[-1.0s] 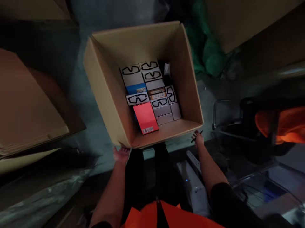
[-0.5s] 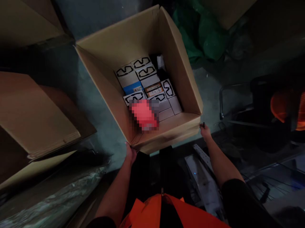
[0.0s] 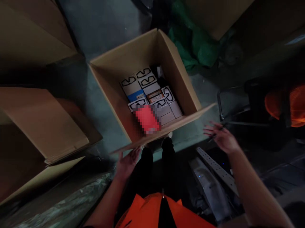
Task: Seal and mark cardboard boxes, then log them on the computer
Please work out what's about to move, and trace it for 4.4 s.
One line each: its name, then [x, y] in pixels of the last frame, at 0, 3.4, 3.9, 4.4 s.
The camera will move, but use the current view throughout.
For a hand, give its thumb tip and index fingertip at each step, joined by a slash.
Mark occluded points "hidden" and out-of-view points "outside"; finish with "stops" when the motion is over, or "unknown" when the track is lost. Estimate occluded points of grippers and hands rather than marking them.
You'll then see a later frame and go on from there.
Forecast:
large brown cardboard box: [149, 95] [146, 98] [147, 118] [142, 111]
black marker pen: [217, 132] [197, 122] [186, 130] hidden
right hand: [214, 130]/[209, 123] [189, 119]/[193, 121] [179, 129]/[183, 130] unknown

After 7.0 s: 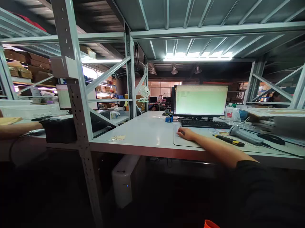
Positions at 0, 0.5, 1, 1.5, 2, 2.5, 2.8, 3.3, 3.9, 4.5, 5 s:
black marker pen: [182, 133] [182, 132] outside hidden hidden hidden hidden hidden hidden hidden hidden
right hand: [174, 133]/[176, 132] [177, 133]/[179, 132] outside unknown

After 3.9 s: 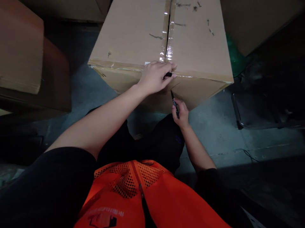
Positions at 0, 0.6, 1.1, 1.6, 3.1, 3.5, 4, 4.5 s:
black marker pen: [175, 104] [175, 105] [177, 106] [177, 106] [191, 105] [197, 105] [198, 107] [203, 104]
left hand: [174, 76]/[178, 70] [174, 76]/[179, 71] [176, 75]/[178, 72] [176, 75]/[179, 72] [176, 76]/[179, 73] [176, 76]/[177, 75] [176, 76]/[175, 77] [176, 76]/[176, 78]
right hand: [174, 107]/[173, 100] [174, 109]/[172, 101] [175, 108]/[172, 102] [175, 108]/[173, 101] [188, 107]/[187, 97] [195, 104]/[194, 100] [195, 106]/[194, 103] [200, 104]/[199, 101]

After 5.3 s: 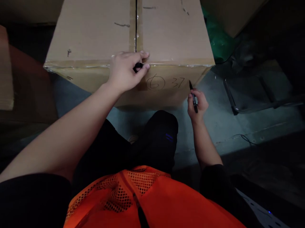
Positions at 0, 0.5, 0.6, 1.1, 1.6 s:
black marker pen: [193, 97] [196, 95] [196, 95] [192, 99] [205, 115]
black marker cap: [138, 66] [139, 66] [138, 66] [139, 66] [150, 96]
left hand: [148, 67]/[144, 71] [147, 67]/[141, 69] [147, 67]/[141, 69] [147, 67]/[142, 69] [158, 87]/[151, 89]
right hand: [189, 97]/[188, 93] [192, 95]/[191, 90] [193, 95]/[192, 90] [189, 97]/[188, 94] [200, 108]/[198, 105]

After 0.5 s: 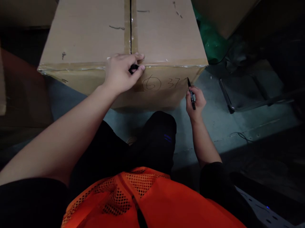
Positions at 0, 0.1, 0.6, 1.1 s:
black marker pen: [192, 94] [192, 94] [188, 98] [200, 114]
black marker cap: [134, 67] [133, 67] [134, 67] [146, 96]
left hand: [142, 67]/[136, 70] [142, 68]/[137, 70] [142, 68]/[138, 70] [153, 87]/[146, 89]
right hand: [188, 94]/[187, 89] [189, 94]/[188, 89] [185, 97]/[183, 94] [195, 106]/[193, 103]

